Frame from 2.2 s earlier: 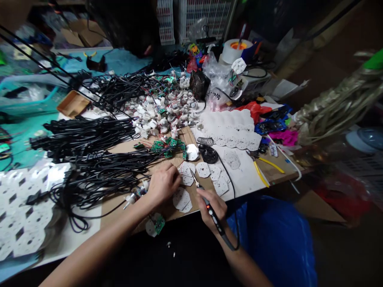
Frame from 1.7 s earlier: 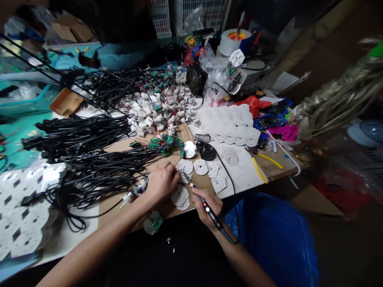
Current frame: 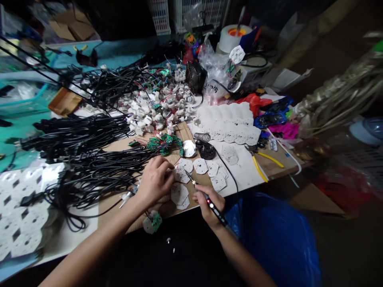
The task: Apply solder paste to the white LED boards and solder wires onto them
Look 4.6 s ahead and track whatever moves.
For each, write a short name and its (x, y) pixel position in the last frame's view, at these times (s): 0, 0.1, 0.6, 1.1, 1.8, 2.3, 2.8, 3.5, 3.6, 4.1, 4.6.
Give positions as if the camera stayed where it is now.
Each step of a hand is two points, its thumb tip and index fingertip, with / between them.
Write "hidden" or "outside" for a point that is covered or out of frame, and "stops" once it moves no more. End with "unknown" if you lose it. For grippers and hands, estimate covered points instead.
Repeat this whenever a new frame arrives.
black soldering iron: (211, 206) (213, 206) (213, 203) (211, 204) (207, 202) (209, 203) (213, 201) stops
small white motor with wires: hidden hidden hidden hidden hidden hidden hidden hidden (136, 130) (154, 158) (154, 163)
left hand: (173, 171)/(173, 171) (170, 172)/(172, 173) (176, 171)/(175, 175) (175, 170)/(172, 175) (175, 170)/(173, 175) (175, 170)/(172, 175) (175, 168)/(174, 171) (144, 132)/(138, 128) (140, 131)/(135, 125) (156, 156)/(158, 155) (161, 167)/(162, 165)
right hand: (200, 192)/(196, 186) (201, 192)/(197, 185) (202, 190)/(198, 184) (195, 189)/(192, 183) (192, 188)/(189, 183) (194, 190)/(191, 183) (204, 190)/(199, 185) stops

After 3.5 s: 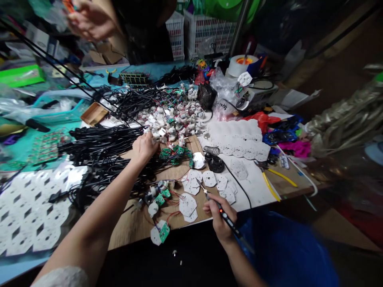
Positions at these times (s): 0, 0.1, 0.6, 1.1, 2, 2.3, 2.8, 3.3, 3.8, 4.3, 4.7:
small white motor with wires: hidden (151, 140) (167, 167) (165, 172) (165, 173) (165, 174) (167, 170) hidden hidden hidden hidden
left hand: (158, 143)/(153, 138) (155, 142)/(151, 136) (169, 165)/(169, 164) (172, 176)/(173, 174) (163, 178)/(177, 181) (159, 183)/(174, 187) (169, 185)/(171, 191) (184, 179)/(181, 176) (187, 183)/(188, 185) (185, 184)/(185, 186) (184, 183)/(185, 187)

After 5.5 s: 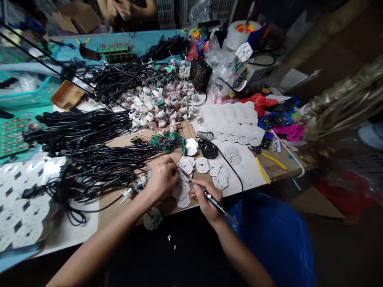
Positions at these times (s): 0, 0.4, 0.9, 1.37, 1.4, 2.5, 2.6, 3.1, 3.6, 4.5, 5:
black soldering iron: (212, 199) (212, 201) (213, 200) (211, 201) (211, 201) (213, 199) (215, 200) (206, 200) (190, 186) (194, 188) (233, 192)
white octagonal LED board: (184, 175) (184, 175) (184, 175) (184, 175) (184, 175) (184, 175) (184, 175) (184, 175) (177, 195) stops
green circuit board with black cord: hidden hidden hidden hidden hidden hidden hidden hidden (172, 147) (166, 160) (165, 175)
left hand: (174, 171)/(176, 175) (174, 171)/(176, 175) (177, 170)/(177, 176) (176, 171)/(176, 178) (177, 171)/(177, 178) (176, 171)/(177, 178) (175, 172)/(175, 179) (175, 174)/(177, 172) (175, 189)/(172, 189) (160, 164)/(160, 165) (167, 163)/(156, 171)
right hand: (196, 185)/(192, 180) (197, 187)/(193, 182) (200, 187)/(196, 182) (197, 188)/(193, 183) (197, 188)/(193, 183) (201, 188)/(197, 182) (203, 187)/(198, 181) (195, 187)/(192, 179) (188, 176)/(178, 167) (190, 184)/(186, 175) (221, 175)/(219, 169)

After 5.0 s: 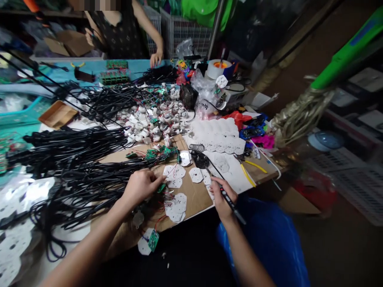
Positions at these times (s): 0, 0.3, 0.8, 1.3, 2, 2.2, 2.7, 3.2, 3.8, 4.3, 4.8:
black soldering iron: (226, 197) (225, 192) (226, 191) (220, 200) (207, 209) (207, 208) (204, 208) (201, 204) stops
green circuit board with black cord: (162, 187) (159, 194) (156, 193) (156, 193) hidden hidden hidden hidden hidden hidden hidden
left hand: (163, 176)/(153, 185) (167, 184)/(165, 187) (172, 182)/(173, 182) (167, 178)/(164, 182) (170, 190)/(167, 195) (168, 184)/(166, 189) (166, 180)/(165, 185) stops
right hand: (214, 182)/(212, 177) (213, 177)/(211, 174) (216, 178)/(213, 174) (207, 186)/(203, 181) (196, 197)/(190, 193) (196, 197)/(191, 193) (192, 196)/(187, 193) (188, 194)/(184, 191) stops

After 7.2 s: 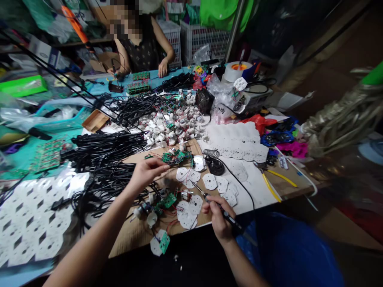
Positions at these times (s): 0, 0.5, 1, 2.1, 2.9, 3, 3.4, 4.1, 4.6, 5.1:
black soldering iron: (226, 215) (225, 214) (230, 214) (230, 213) (222, 211) (220, 211) (216, 209) stops
small white motor with wires: (166, 171) (166, 186) (175, 186) hidden hidden hidden hidden hidden hidden hidden
left hand: (169, 166)/(165, 168) (163, 180)/(161, 182) (181, 181)/(178, 176) (184, 183)/(183, 186) (180, 186)/(180, 188) stops
right hand: (212, 202)/(206, 198) (212, 202)/(206, 198) (217, 201)/(211, 198) (219, 201)/(213, 197) (208, 199)/(203, 196) (206, 199)/(201, 196) (203, 198)/(198, 195) stops

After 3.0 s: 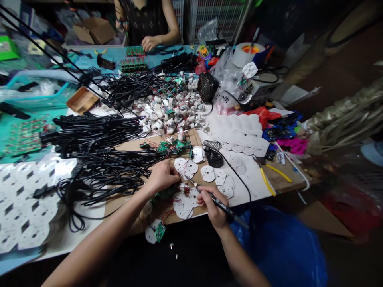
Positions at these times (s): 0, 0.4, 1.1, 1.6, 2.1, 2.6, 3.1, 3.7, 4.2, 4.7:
black soldering iron: (217, 203) (214, 200) (214, 199) (217, 199) (215, 199) (213, 200) (222, 200) (204, 196) (197, 197) (201, 198)
white octagonal LED board: (187, 174) (187, 174) (187, 174) (187, 174) (187, 174) (187, 174) (180, 180) (186, 185) (189, 184) (189, 184)
green circuit board with black cord: (166, 193) (166, 193) (166, 193) (166, 193) (166, 193) (166, 193) (162, 196) hidden hidden (158, 195)
left hand: (177, 177)/(176, 179) (176, 177)/(175, 180) (177, 178)/(175, 179) (179, 176)/(177, 178) (177, 177)/(177, 179) (177, 177)/(177, 178) (171, 181)/(172, 183) (176, 185)/(182, 189) (183, 183)/(186, 185) (160, 159)/(159, 162)
right hand: (204, 191)/(199, 188) (200, 190)/(196, 187) (200, 189)/(196, 186) (203, 188)/(198, 186) (201, 189)/(196, 187) (200, 190)/(195, 188) (210, 189)/(204, 187) (198, 187)/(197, 176) (191, 187)/(190, 175) (195, 188)/(194, 178)

